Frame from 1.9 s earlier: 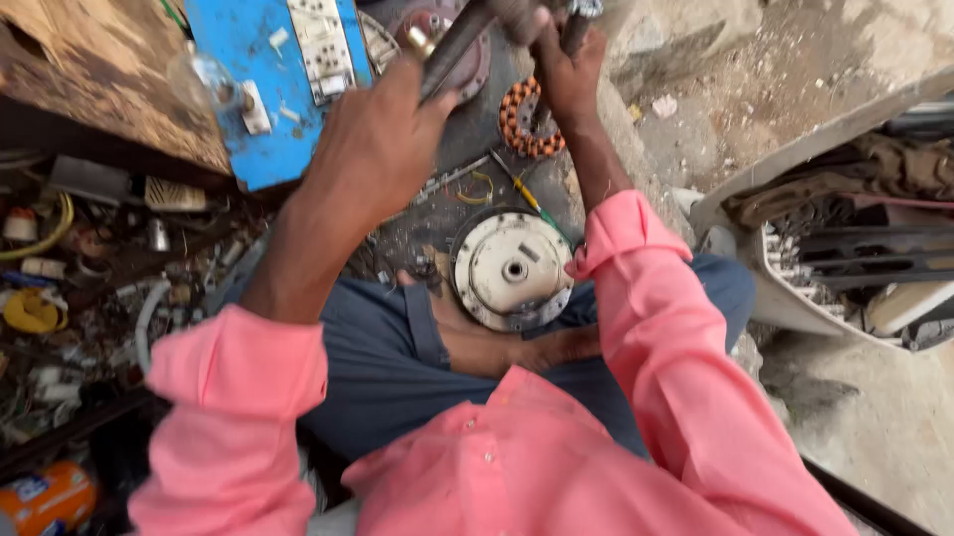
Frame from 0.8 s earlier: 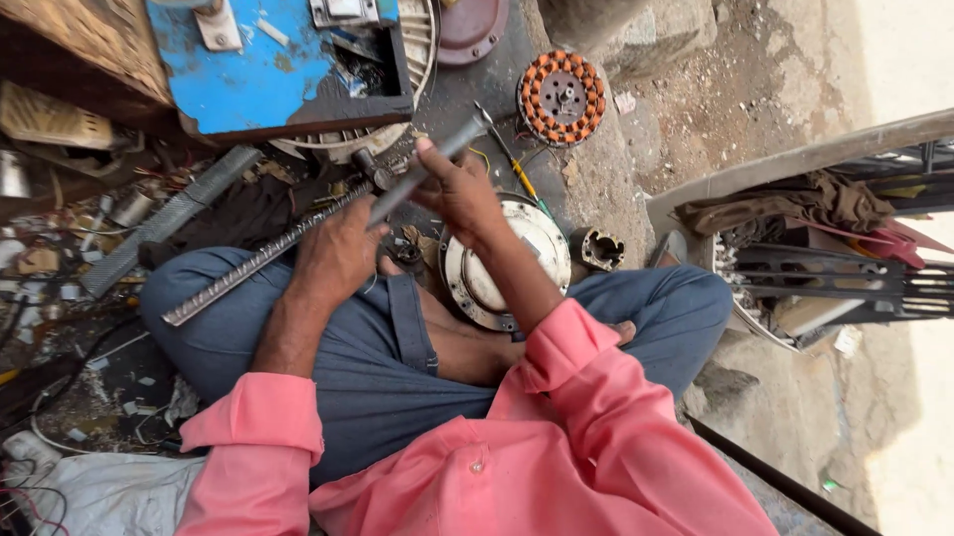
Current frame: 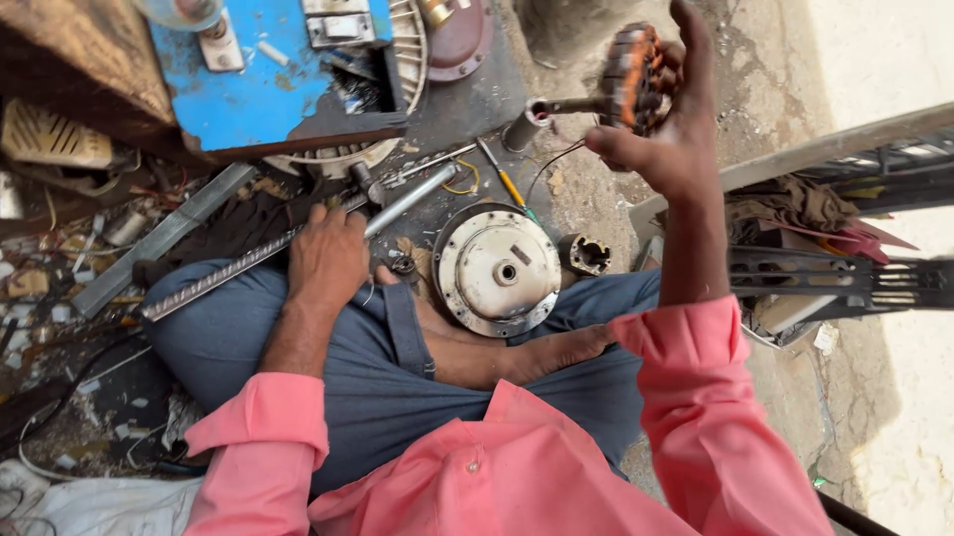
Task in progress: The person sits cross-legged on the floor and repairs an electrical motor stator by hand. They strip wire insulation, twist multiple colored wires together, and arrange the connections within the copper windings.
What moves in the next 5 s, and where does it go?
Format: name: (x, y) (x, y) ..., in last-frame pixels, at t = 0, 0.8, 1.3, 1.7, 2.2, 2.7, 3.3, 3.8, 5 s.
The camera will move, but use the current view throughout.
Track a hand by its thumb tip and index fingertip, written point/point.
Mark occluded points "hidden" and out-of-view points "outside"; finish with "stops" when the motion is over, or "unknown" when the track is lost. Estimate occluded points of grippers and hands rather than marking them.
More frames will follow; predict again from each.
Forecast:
copper-wound motor stator: (634, 83) (531, 283) (480, 330) (439, 392) (428, 390) (437, 388) (441, 389) (450, 390) (449, 388)
long silver metal pipe: (405, 203) (382, 233) stops
left hand: (359, 244)/(351, 236) (401, 256)/(391, 245) (479, 303)/(472, 289) (440, 337)/(437, 330) (414, 336)/(411, 312) (427, 365)/(427, 353) (445, 359)/(437, 344) (449, 352)/(438, 350) (458, 363)/(449, 352)
right hand: (594, 143)/(679, 16) (620, 283)/(532, 230) (555, 318)/(466, 284) (475, 363)/(468, 334) (475, 353)/(469, 341) (474, 357)/(472, 340) (465, 362)/(457, 350) (468, 360)/(460, 338) (476, 370)/(466, 350)

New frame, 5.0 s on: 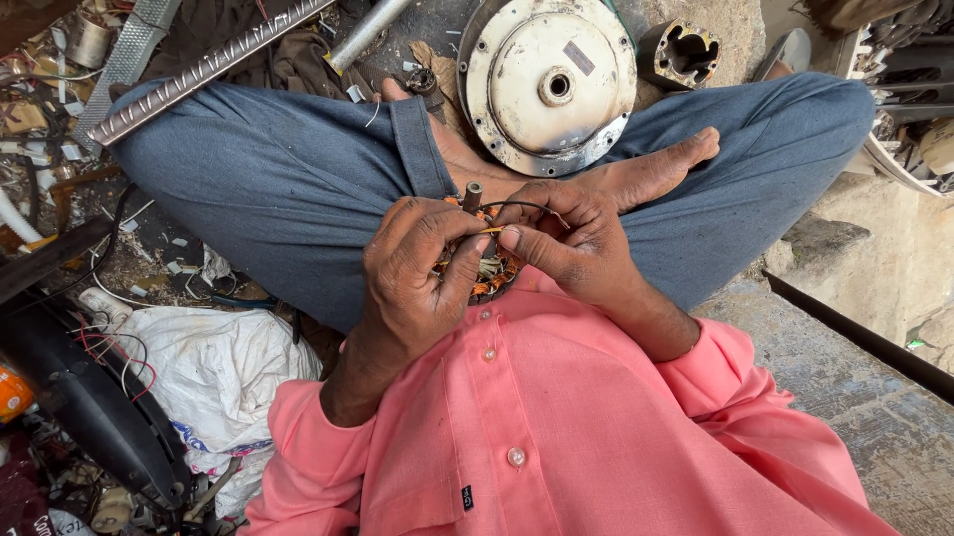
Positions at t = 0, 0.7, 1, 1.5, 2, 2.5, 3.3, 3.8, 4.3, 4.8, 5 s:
copper-wound motor stator: (480, 256) (475, 257) (463, 265) (488, 409) (478, 421) (448, 425) (427, 396) (414, 407) (397, 307) (453, 244) (452, 236)
left hand: (486, 234)/(474, 219) (471, 241)/(464, 229) (463, 263)/(457, 253) (391, 481)/(391, 471) (341, 462)/(338, 450) (338, 454)/(333, 445) (414, 419)/(412, 410) (415, 411)/(416, 401) (398, 354)/(395, 344) (439, 218)/(431, 209) (443, 218)/(435, 210)
right hand: (513, 239)/(502, 213) (517, 215)/(499, 197) (452, 228)/(443, 199) (541, 510)/(521, 461) (544, 390)/(540, 335) (535, 406)/(530, 352) (475, 446)/(464, 407) (441, 442)/(427, 401) (400, 395)/(374, 351) (457, 226)/(452, 203) (459, 244)/(444, 195)

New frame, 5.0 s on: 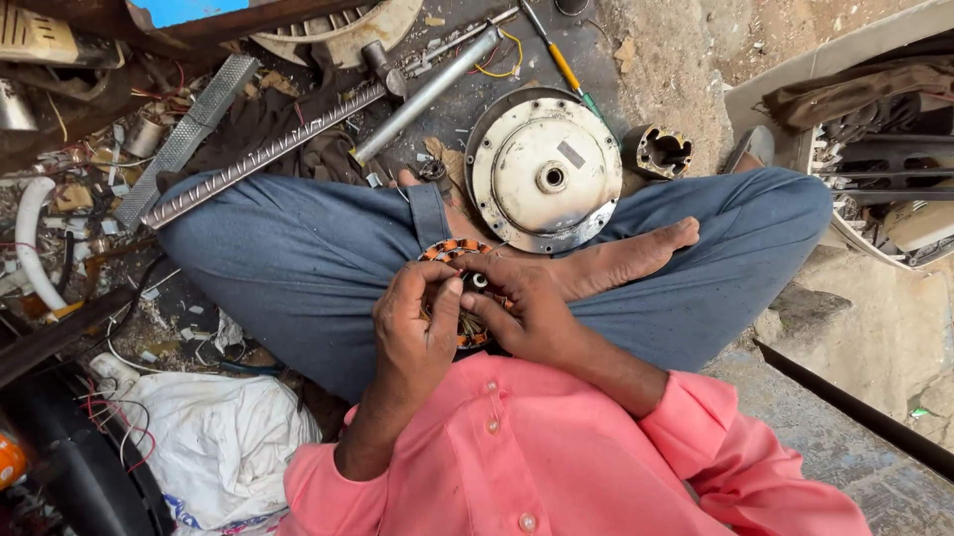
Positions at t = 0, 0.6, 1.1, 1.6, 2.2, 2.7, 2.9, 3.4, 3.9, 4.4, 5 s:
copper-wound motor stator: (464, 295) (467, 286) (459, 280) (463, 279) (461, 281) (459, 278) (458, 279) (466, 280) (466, 275) (472, 277) (466, 294)
left hand: (456, 279)/(450, 272) (462, 287)/(458, 277) (473, 297)/(473, 279) (472, 291)/(467, 288) (466, 292)/(468, 279) (480, 304)/(473, 288) (473, 296)/(467, 288) (482, 295)/(475, 284) (482, 294)/(475, 283) (454, 301)/(426, 265) (213, 295)/(204, 277)
right hand: (469, 302)/(457, 259) (506, 306)/(498, 292) (498, 298)/(496, 285) (501, 298)/(505, 268) (503, 295)/(494, 284) (495, 297)/(503, 290) (491, 283)/(486, 305) (507, 280)/(504, 296) (507, 296)/(515, 266) (533, 278)/(523, 254) (602, 202)/(610, 190)

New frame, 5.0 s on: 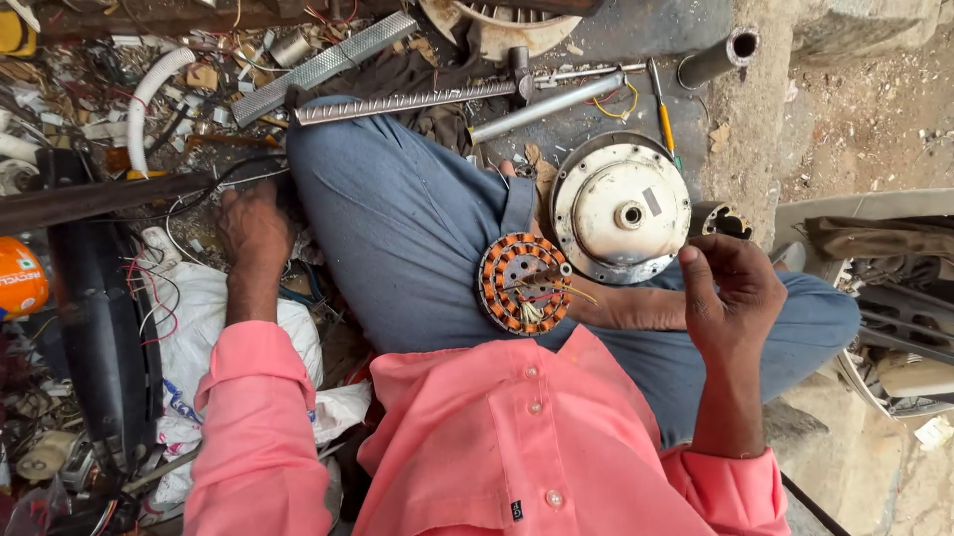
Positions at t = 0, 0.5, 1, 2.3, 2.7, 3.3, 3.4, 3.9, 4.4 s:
short yellow wire: (619, 103) (600, 111) hidden (628, 167) (602, 225) (557, 230) (565, 240) (587, 240) (598, 249)
left hand: (272, 213)/(270, 194) (328, 165)/(320, 154) (431, 195)/(425, 182) (452, 179)/(445, 173) (579, 230)/(583, 212) (533, 203)/(536, 188) (532, 214)/(542, 208) (552, 236)/(570, 222) (554, 264)/(569, 245)
right hand: (689, 250)/(700, 242) (598, 119)/(608, 117) (609, 123)/(614, 120) (685, 203)/(708, 180) (614, 222)/(624, 195) (583, 250)/(590, 233) (593, 244)/(598, 233) (586, 262)/(607, 235) (592, 263)/(598, 265)

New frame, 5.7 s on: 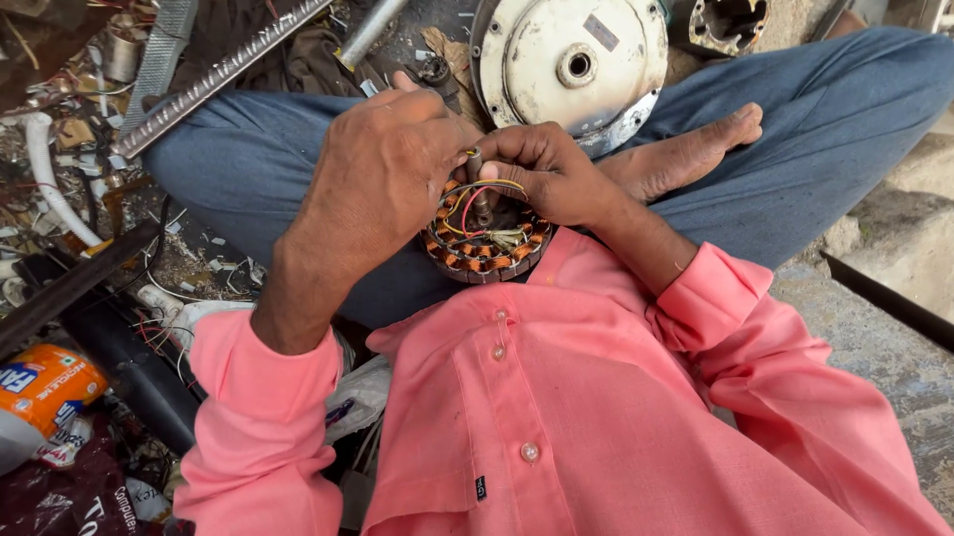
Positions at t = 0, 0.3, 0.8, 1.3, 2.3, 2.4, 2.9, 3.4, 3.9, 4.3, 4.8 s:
short yellow wire: (470, 153) (467, 153) (477, 168) hidden hidden hidden hidden (465, 130) (436, 130) (475, 158) (419, 172)
left hand: (456, 144)/(472, 128) (443, 170)/(460, 135) (451, 180)/(465, 158) (480, 176)/(472, 173) (470, 168)/(472, 164) (477, 170)/(470, 169) (485, 168)/(480, 170) (412, 126)/(415, 119) (404, 130)/(400, 124) (472, 153)/(475, 124) (405, 178)/(391, 151)
right hand: (483, 174)/(465, 170) (487, 180)/(468, 179) (486, 193)/(469, 190) (494, 193)/(476, 184) (497, 190)/(480, 183) (498, 192)/(482, 182) (499, 191)/(481, 177) (516, 178)/(497, 164) (505, 159)/(509, 153) (494, 156)/(511, 148) (537, 147)/(546, 159)

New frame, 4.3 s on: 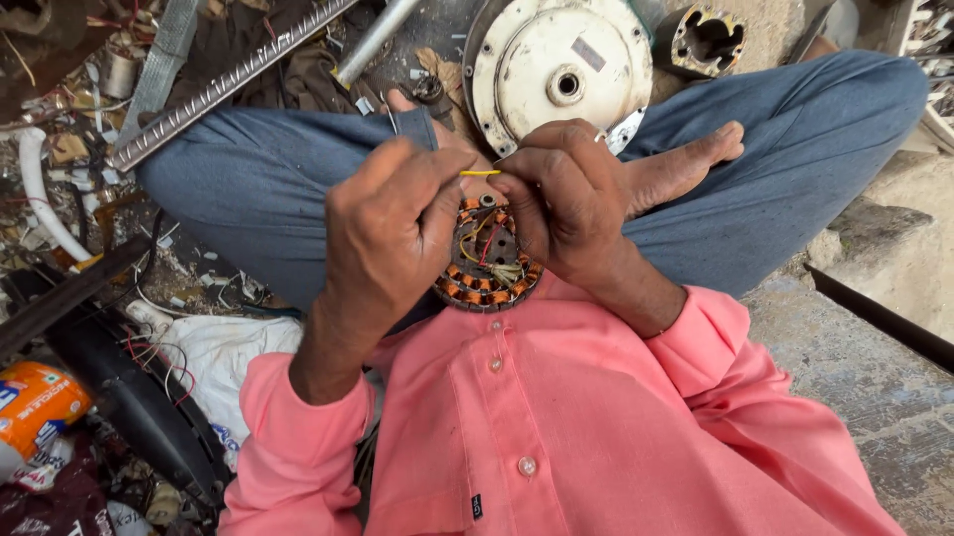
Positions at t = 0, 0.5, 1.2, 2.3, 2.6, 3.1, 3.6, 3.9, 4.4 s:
copper-wound motor stator: (486, 256) (484, 252) (495, 240) (497, 242) (502, 247) (492, 245) (507, 254) (497, 248) (486, 257)
short yellow wire: (474, 173) (420, 188) (469, 172) (489, 193) (489, 194) (488, 195) (492, 197) (495, 198) (452, 204)
left hand: (471, 168)/(475, 139) (406, 193)/(393, 168) (460, 180)/(457, 164) (478, 205)/(480, 186) (498, 205)/(485, 193) (474, 197)/(463, 192) (502, 191)/(498, 178) (491, 214)/(488, 180) (451, 202)/(458, 188)
right hand: (493, 170)/(510, 162) (534, 160)/(543, 171) (493, 330)/(473, 298) (505, 349)/(482, 303) (505, 348)/(482, 300) (512, 346)/(484, 297) (530, 341)/(493, 295) (561, 297)/(517, 260) (480, 231)/(472, 207)

